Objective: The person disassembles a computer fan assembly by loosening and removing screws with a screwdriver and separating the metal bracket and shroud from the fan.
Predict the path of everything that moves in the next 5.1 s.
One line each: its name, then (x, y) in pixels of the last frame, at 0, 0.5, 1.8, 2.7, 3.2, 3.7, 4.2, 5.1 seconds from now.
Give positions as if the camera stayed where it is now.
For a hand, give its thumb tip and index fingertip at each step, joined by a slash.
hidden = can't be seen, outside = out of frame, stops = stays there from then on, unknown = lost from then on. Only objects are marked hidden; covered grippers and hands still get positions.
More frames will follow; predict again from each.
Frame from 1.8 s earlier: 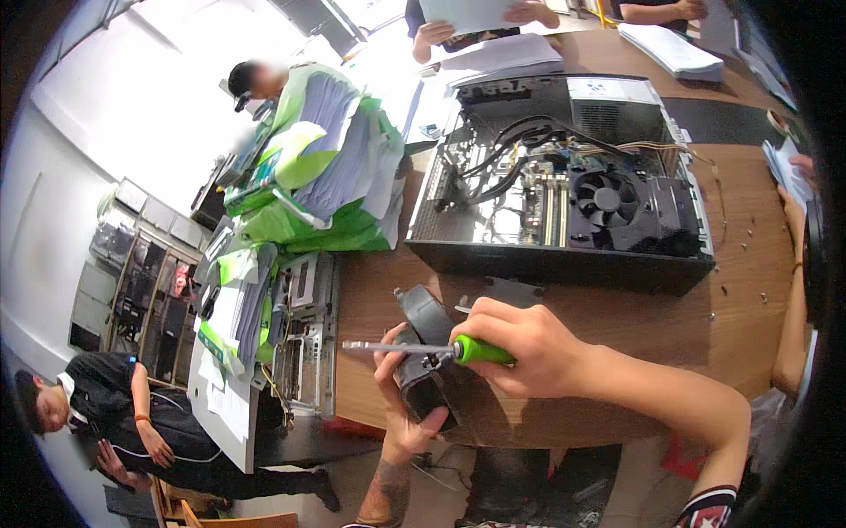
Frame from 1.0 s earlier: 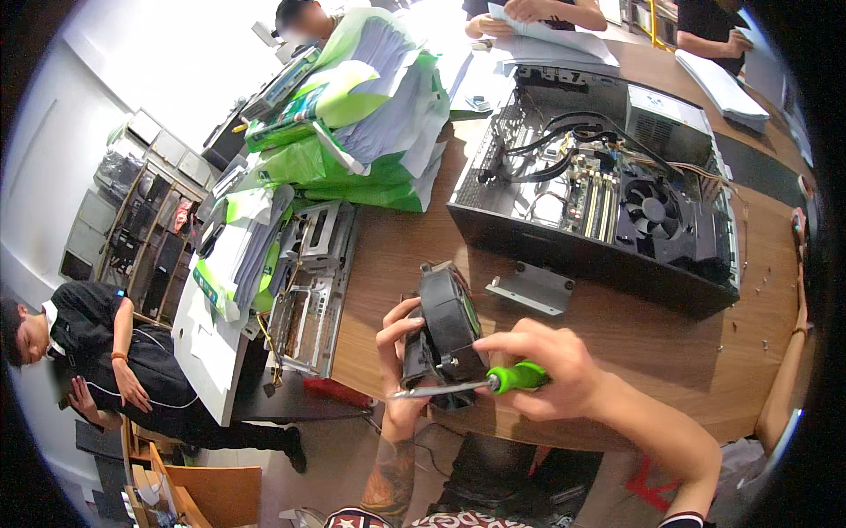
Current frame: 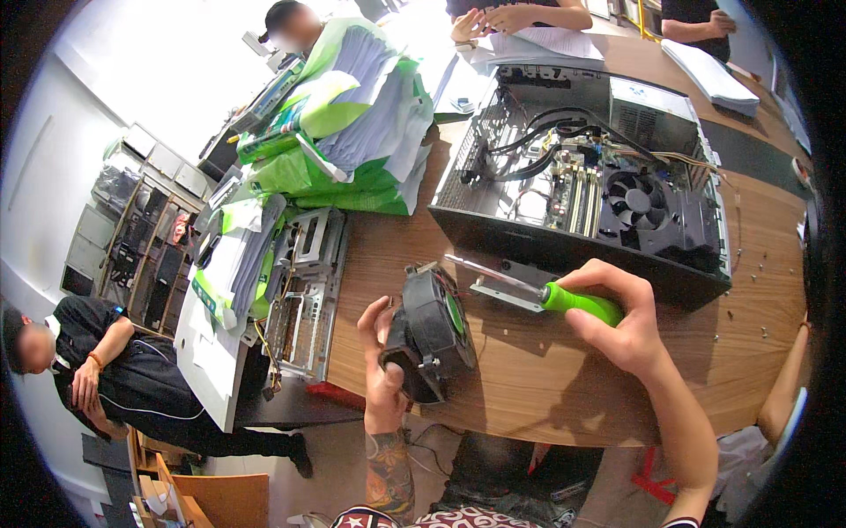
green-handled screwdriver: (550, 296) (550, 297) (544, 343) (544, 348) (544, 347) (542, 349) (539, 349) (527, 341)
left hand: (402, 379)/(385, 299) (324, 340)/(355, 298) (449, 385)/(385, 313) (458, 390)/(394, 314) (453, 387)/(390, 312) (453, 389)/(391, 314) (449, 388)/(387, 312) (446, 382)/(376, 308)
right hand: (570, 318)/(564, 290) (571, 317)/(561, 292) (567, 348)/(560, 330) (570, 354)/(565, 334) (570, 353)/(566, 335) (569, 354)/(565, 336) (566, 359)/(561, 337) (568, 347)/(559, 311)

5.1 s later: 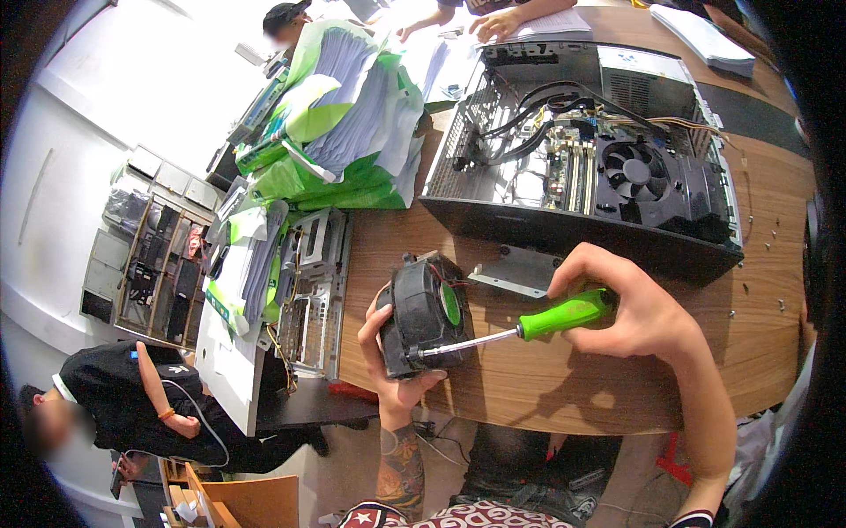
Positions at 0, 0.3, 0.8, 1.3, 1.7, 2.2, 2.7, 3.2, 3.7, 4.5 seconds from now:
right hand: (570, 332)/(558, 294) (566, 304)/(565, 281) (579, 323)/(573, 283) (565, 337)/(564, 291) (562, 324)/(571, 309) (562, 338)/(573, 311) (567, 331)/(580, 332) (562, 341)/(565, 297) (557, 332)/(563, 308) (556, 334)/(565, 302)

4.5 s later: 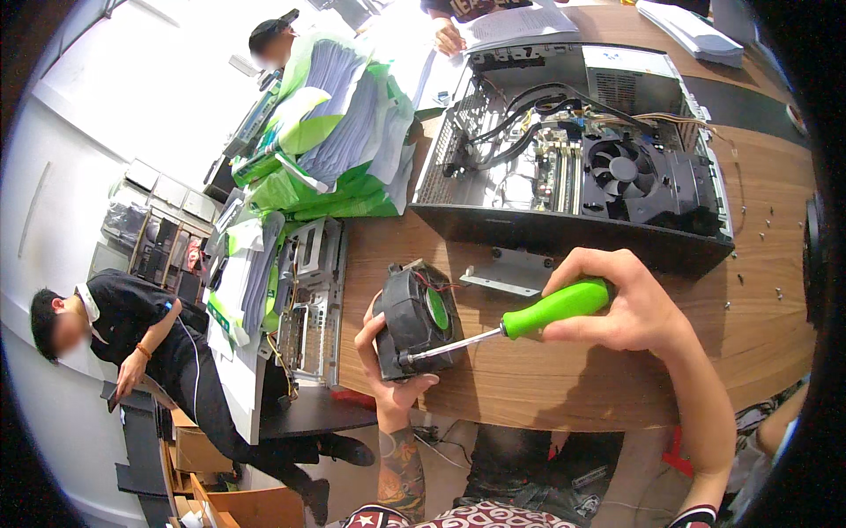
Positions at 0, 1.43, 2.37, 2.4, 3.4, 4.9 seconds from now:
green-handled screwdriver: (510, 325) (570, 322) (656, 310) (656, 310) (656, 310) (607, 323)
left hand: (439, 382)/(378, 315) (441, 375)/(382, 313) (424, 364)/(365, 303) (430, 363)/(371, 301) (417, 365)/(363, 301) (462, 372)/(400, 309)
right hand: (547, 333)/(555, 301) (591, 335)/(608, 328) (446, 485)/(421, 477) (458, 475)/(425, 480) (394, 527)/outside (642, 335)/(652, 303)

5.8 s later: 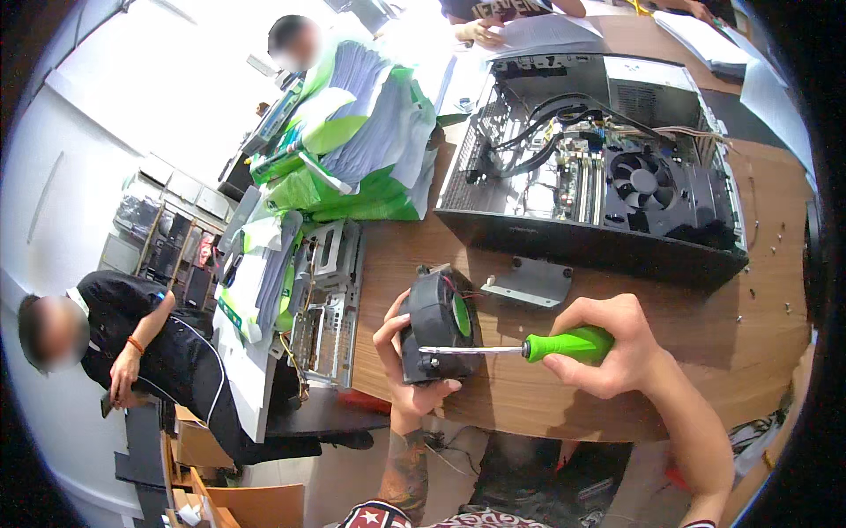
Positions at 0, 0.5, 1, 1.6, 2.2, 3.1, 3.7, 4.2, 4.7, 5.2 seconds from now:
green-handled screwdriver: (531, 348) (554, 334) (555, 350) (551, 346) (550, 337) (551, 334) (546, 343) (552, 340) (541, 347) (549, 333)
left hand: (464, 383)/(397, 313) (457, 385)/(380, 310) (454, 388)/(377, 311) (455, 387)/(378, 307) (453, 385)/(374, 307) stops
right hand: (549, 363)/(561, 340) (565, 352)/(572, 330) (569, 365)/(576, 343) (569, 362)/(575, 341) (559, 348)/(569, 323) (555, 354)/(566, 312) (555, 364)/(562, 329) (560, 352)/(560, 330) (553, 365)/(555, 333) (559, 356)/(574, 319)

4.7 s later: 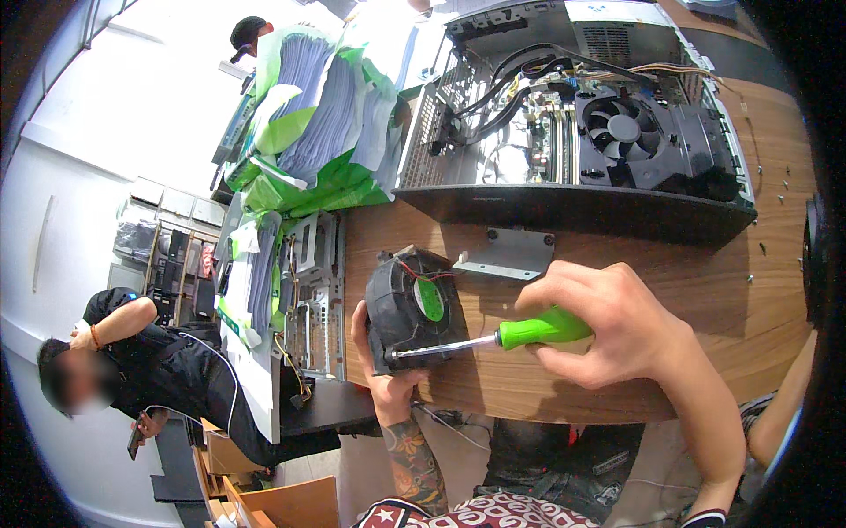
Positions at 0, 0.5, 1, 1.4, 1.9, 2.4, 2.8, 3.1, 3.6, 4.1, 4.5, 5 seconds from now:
green-handled screwdriver: (506, 337) (508, 325) (511, 340) (521, 340) (534, 331) (527, 342) (521, 346) (519, 346) (530, 335) (528, 348) (521, 339) (530, 337)
black blower fan with shroud: (408, 312) (412, 309) (412, 309) (416, 310) (424, 306) (424, 308) (417, 310) (420, 308) (426, 307) stops
left hand: (434, 373)/(353, 298) (435, 371)/(353, 299) (433, 371)/(356, 298) (440, 378)/(366, 300) (455, 380)/(392, 297) (450, 377)/(385, 297) (441, 375)/(374, 298) (439, 372)/(372, 298) (449, 376)/(383, 300) (448, 382)/(390, 300) (426, 385)/(363, 299) (462, 380)/(399, 303)
right hand: (540, 346)/(537, 311) (541, 338)/(555, 295) (545, 347)/(546, 317) (545, 351)/(544, 325) (564, 330)/(559, 302) (546, 355)/(547, 329) (551, 357)/(546, 329) (545, 358)/(543, 335) (553, 355)/(550, 334) (547, 366)/(546, 344) (548, 355)/(548, 331) (548, 351)/(551, 326)

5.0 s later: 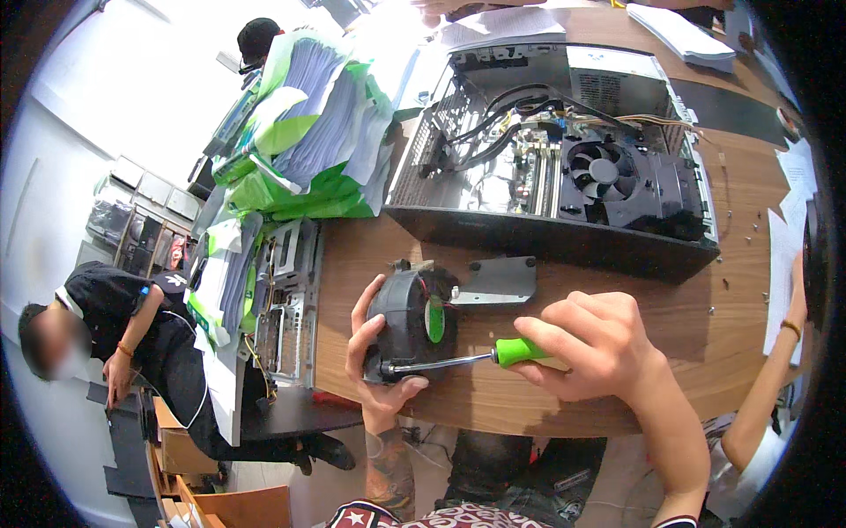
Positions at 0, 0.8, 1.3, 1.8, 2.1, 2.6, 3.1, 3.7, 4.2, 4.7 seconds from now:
green-handled screwdriver: (502, 352) (515, 356) (522, 356) (505, 355) (509, 354) (504, 364) (499, 373) (503, 361) stops
left hand: (437, 389)/(382, 313) (442, 375)/(392, 312) (448, 374)/(402, 316) (439, 384)/(387, 317) stops
right hand: (518, 366)/(522, 343) (515, 390)/(519, 360) (529, 383)/(525, 356) (539, 360)/(538, 334) (541, 364)/(542, 339) unknown

